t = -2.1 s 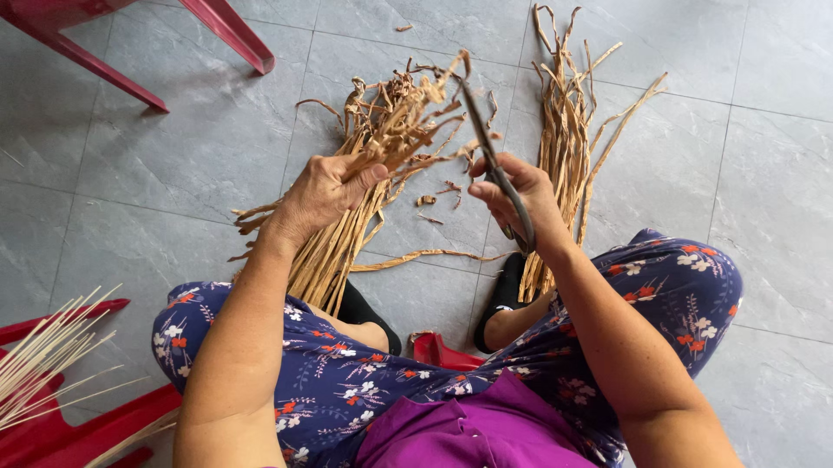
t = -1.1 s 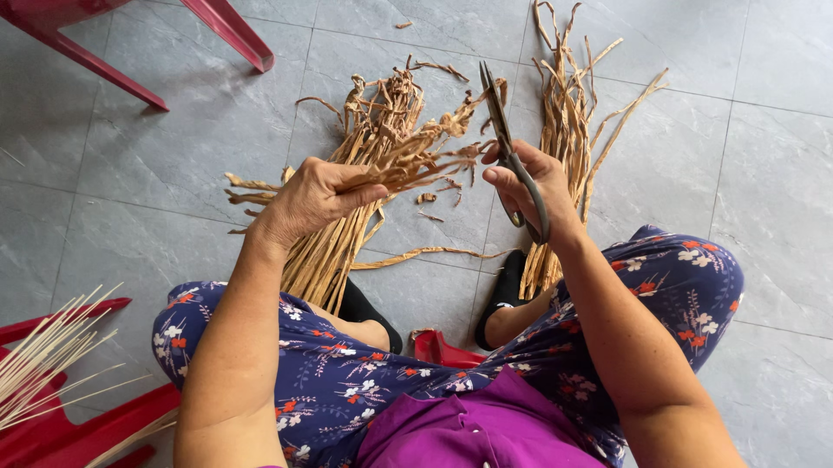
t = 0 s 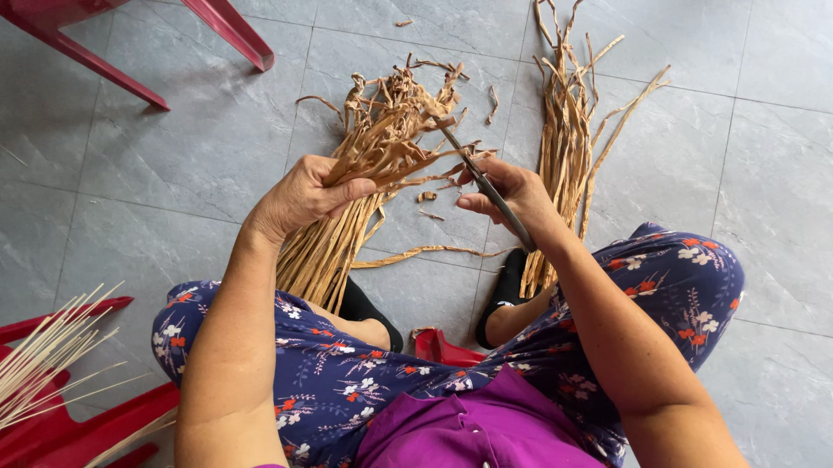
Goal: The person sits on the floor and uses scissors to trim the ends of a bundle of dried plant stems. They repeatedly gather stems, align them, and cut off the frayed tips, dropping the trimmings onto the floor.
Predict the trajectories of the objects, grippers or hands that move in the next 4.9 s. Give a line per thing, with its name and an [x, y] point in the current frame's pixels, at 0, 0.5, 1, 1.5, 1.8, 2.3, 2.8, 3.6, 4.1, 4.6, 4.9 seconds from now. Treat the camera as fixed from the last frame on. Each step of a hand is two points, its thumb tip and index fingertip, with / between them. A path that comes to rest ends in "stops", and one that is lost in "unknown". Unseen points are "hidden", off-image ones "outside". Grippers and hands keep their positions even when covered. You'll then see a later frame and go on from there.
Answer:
large black metal scissors: [480, 178] [480, 178] [473, 178] [472, 180] [466, 181] [466, 175] [490, 155] [472, 165] [425, 188] [455, 165] [437, 185]
bundle of dried plant stems: [346, 169] [350, 172] [337, 160] [352, 179] [338, 161] [340, 164] [316, 148] [304, 145] [344, 154] [318, 131] [388, 127]
left hand: [372, 186]/[355, 206] [375, 190]/[373, 202] [360, 170]/[339, 198] [380, 196]/[372, 213] [363, 170]/[343, 197] [369, 176]/[349, 200] [334, 150]/[345, 166] [298, 132]/[327, 152] [354, 153]/[383, 159] [326, 114]/[353, 122] [387, 97]/[407, 119]
right hand: [458, 203]/[461, 183] [456, 200]/[462, 185] [454, 202]/[457, 197] [456, 198]/[454, 196] [451, 201]/[451, 199] [458, 192]/[453, 196] [478, 164]/[469, 169] [464, 175]/[452, 174] [432, 194]/[410, 207] [432, 195]/[436, 171] [399, 219]/[415, 174]

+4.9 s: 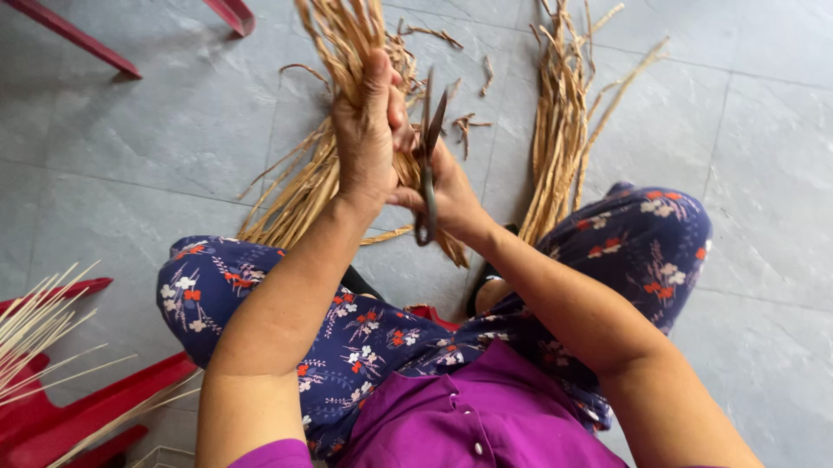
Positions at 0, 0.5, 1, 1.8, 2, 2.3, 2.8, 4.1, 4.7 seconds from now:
large black metal scissors: [426, 162] [576, 88] outside [810, 81] [774, 72] [693, 58] [638, 56] [580, 54] [534, 61]
bundle of dried plant stems: [375, 97] [543, 107] [593, 92] [566, 135] [564, 148] [564, 148] hidden hidden hidden
bundle of dried plant stems: hidden hidden hidden hidden hidden hidden hidden [226, 146] [225, 94]
left hand: [373, 65]/[394, 91] [512, 172]/[487, 96] [584, 147]/[586, 138] [573, 245]/[548, 197] [538, 226]/[521, 199] [349, 162]/[338, 146] [314, 211]/[291, 156] [255, 139]/[250, 128] [248, 79]/[245, 74]
right hand: [386, 197]/[402, 151] [529, 94]/[541, 74] outside outside/[820, 92] [825, 87]/[778, 89] [743, 67]/[702, 75] [646, 52]/[616, 66] [571, 37]/[553, 37] [507, 56]/[502, 52]

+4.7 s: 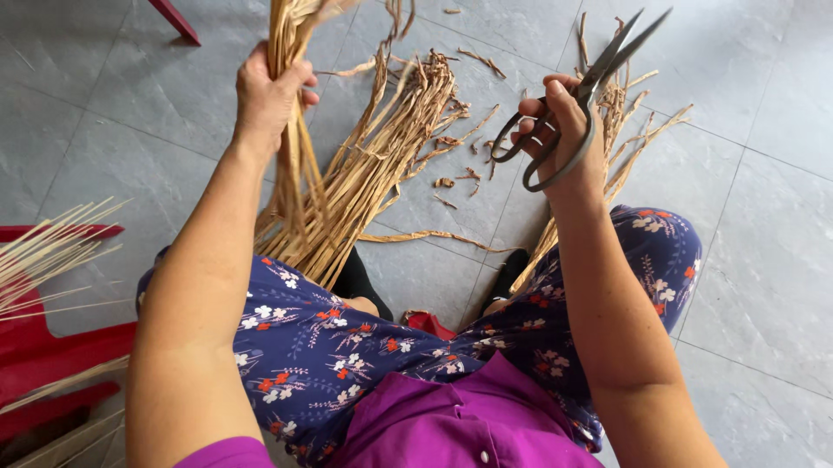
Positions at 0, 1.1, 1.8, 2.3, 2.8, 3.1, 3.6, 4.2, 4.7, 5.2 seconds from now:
large black metal scissors: [581, 96] [462, 122] [532, 123] [528, 108] [473, 134] [479, 136] [547, 146] [756, 122] [792, 115] [807, 118]
bundle of dried plant stems: [286, 78] [404, 95] [366, 65] [386, 76] [424, 79] [436, 77] [429, 98] [643, 34] [741, 76] [784, 97]
left hand: [311, 68]/[308, 63] [404, 52]/[401, 49] [333, 5]/[320, 5] [381, 42]/[370, 27] [452, 86]/[455, 85] [465, 85]/[457, 74] [329, 30]/[324, 32] [258, 57]/[268, 65] [223, 87]/[225, 92] [228, 88]/[216, 110]
right hand: [559, 87]/[552, 84] [448, 139]/[427, 140] [523, 117]/[509, 112] [503, 106]/[501, 107] [437, 163]/[452, 135] [441, 170]/[457, 135] [522, 201]/[510, 167] [724, 152]/[696, 132] [771, 137]/[754, 127] [782, 133]/[772, 134]

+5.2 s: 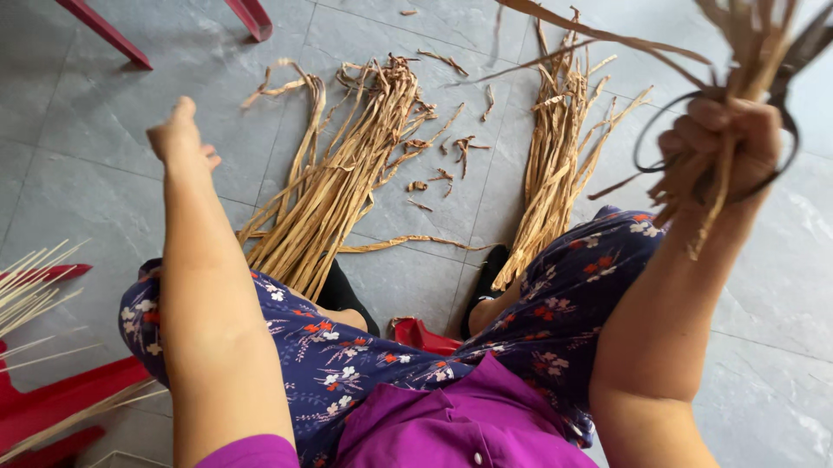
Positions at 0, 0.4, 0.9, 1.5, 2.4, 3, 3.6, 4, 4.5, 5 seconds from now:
large black metal scissors: [768, 91] [570, 96] [525, 107] [512, 111] [429, 176] [527, 116] [472, 140] [475, 142] [474, 157] [427, 177]
bundle of dried plant stems: [745, 72] [534, 79] [352, 76] [343, 77] [284, 62] [313, 76] [346, 87] [348, 88] [336, 93] [382, 108]
left hand: [187, 102]/[177, 126] [422, 115]/[435, 127] [328, 6]/[339, 21] [325, 35]/[326, 21] [220, 14]/[237, 19] [309, 39]/[294, 15] [371, 69]/[359, 33] [372, 69]/[362, 35] [346, 59]/[344, 37] [404, 97]/[409, 102]
right hand: [744, 107]/[735, 109] [521, 139]/[519, 140] [505, 102]/[504, 89] [510, 105]/[482, 109] [416, 193]/[408, 178] [472, 135]/[499, 113] [442, 156]/[454, 133] [450, 150]/[461, 135] [449, 164]/[461, 147] [402, 186]/[425, 170]

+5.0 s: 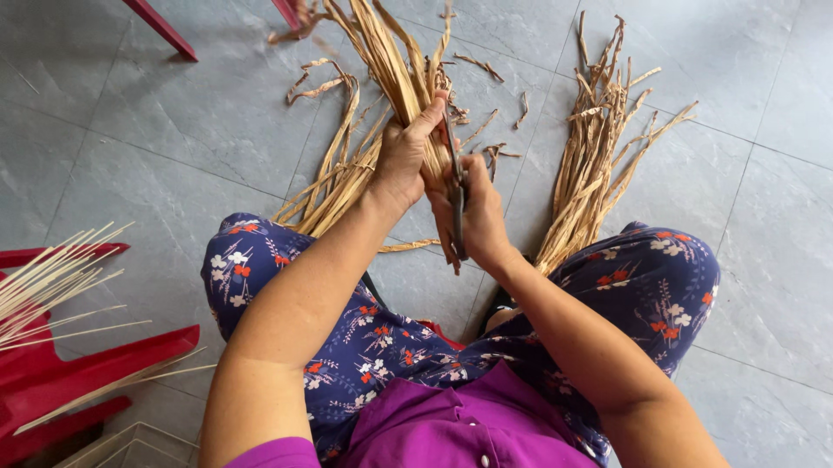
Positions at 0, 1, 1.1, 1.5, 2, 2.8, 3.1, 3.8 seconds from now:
large black metal scissors: [456, 179] [457, 226] [487, 187] [489, 167] [485, 175] [503, 164] [506, 163] [514, 132]
bundle of dried plant stems: [416, 110] [334, 89] [350, 98] [386, 122] [381, 124] [393, 144] [394, 147] [368, 190]
left hand: [439, 101]/[443, 106] [353, 51]/[370, 52] [378, 74]/[392, 80] [420, 117]/[426, 110] [414, 112]/[420, 112] [426, 140]/[422, 126] [436, 145]/[428, 130] [443, 185]/[430, 170]
right hand: [430, 187]/[454, 172] [435, 242]/[445, 213] [455, 205]/[466, 180] [458, 185]/[470, 166] [456, 190]/[467, 181] [472, 181]/[484, 163] [472, 181]/[486, 166] [495, 147]/[525, 112]

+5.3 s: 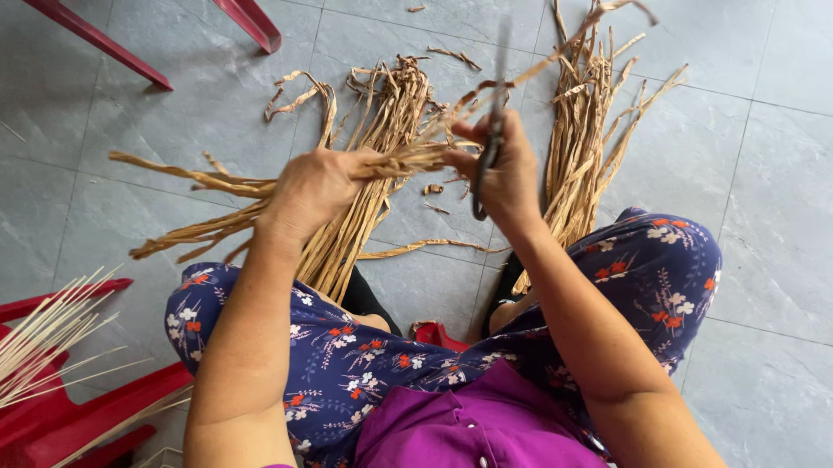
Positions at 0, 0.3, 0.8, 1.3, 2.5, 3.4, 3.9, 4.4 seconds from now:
large black metal scissors: [495, 130] [563, 112] [652, 114] [533, 122] [491, 127] [467, 165] [465, 168] [476, 160]
bundle of dried plant stems: [325, 175] [341, 156] [255, 138] [289, 171] [271, 150] [284, 152] [296, 157] [297, 158]
left hand: [376, 171]/[388, 156] [370, 167]/[375, 142] [280, 147]/[285, 136] [320, 172]/[324, 155] [303, 161]/[306, 145] [315, 154]/[314, 132] [331, 162]/[334, 135] [328, 161]/[334, 130]
right hand: [457, 149]/[480, 133] [524, 109]/[537, 105] [619, 92]/[633, 81] [501, 140]/[509, 115] [481, 139]/[467, 137] [442, 193]/[444, 171] [442, 197]/[446, 171] [450, 184]/[452, 168]

